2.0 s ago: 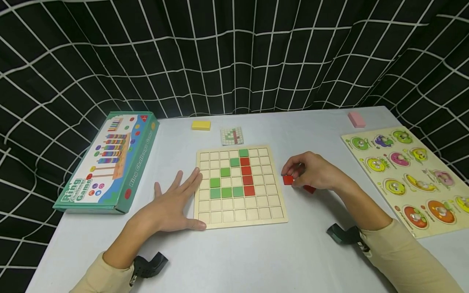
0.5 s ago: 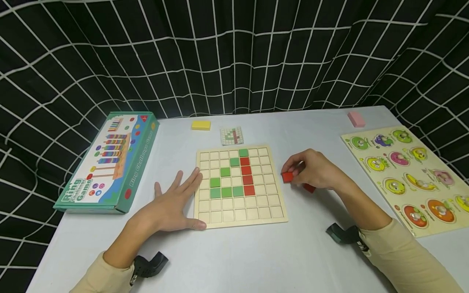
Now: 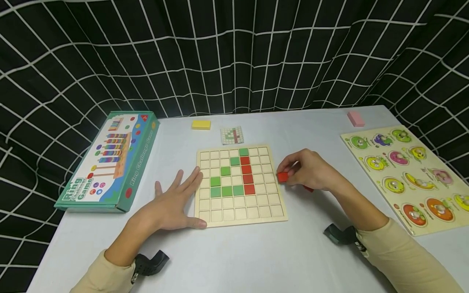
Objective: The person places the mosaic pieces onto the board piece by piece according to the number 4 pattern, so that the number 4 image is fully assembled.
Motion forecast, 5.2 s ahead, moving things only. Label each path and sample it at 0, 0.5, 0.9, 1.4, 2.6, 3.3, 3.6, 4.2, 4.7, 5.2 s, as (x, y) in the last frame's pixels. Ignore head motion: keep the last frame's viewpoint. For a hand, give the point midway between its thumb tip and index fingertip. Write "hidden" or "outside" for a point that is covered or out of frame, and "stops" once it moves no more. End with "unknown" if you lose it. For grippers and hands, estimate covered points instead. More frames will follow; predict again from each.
red square mosaic tile: (282, 177) (272, 185) (265, 190) (258, 195) (251, 199) stops
right hand: (288, 179) (279, 186) (273, 193) (265, 198) (259, 201) (259, 202) (258, 202) (259, 196) (276, 182) (298, 175)

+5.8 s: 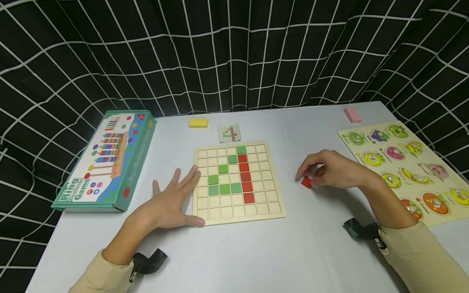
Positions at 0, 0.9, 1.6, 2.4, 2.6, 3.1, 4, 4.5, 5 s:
red square mosaic tile: (307, 182) (306, 183) (302, 182) (292, 182) (290, 183) (279, 187) (259, 200) (254, 206) (251, 209)
right hand: (310, 181) (311, 184) (306, 183) (298, 184) (295, 185) (283, 189) (267, 202) (262, 208) (260, 210)

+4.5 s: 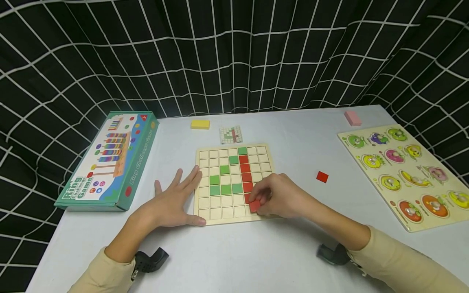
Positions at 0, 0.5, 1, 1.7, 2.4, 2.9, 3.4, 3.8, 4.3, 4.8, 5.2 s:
right hand: (263, 208) (261, 210) (259, 212) (259, 212) (265, 205) (286, 189) (309, 174) (320, 169) (327, 174) stops

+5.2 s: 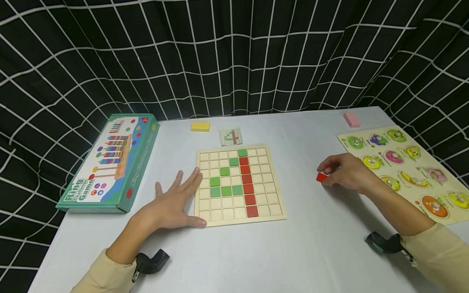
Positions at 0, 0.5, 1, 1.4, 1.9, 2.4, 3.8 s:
red square mosaic tile: (322, 177) (321, 176) (314, 174) (305, 174) (293, 175) (282, 178) (263, 186)
right hand: (325, 178) (325, 178) (318, 176) (308, 175) (296, 177) (286, 180) (270, 188)

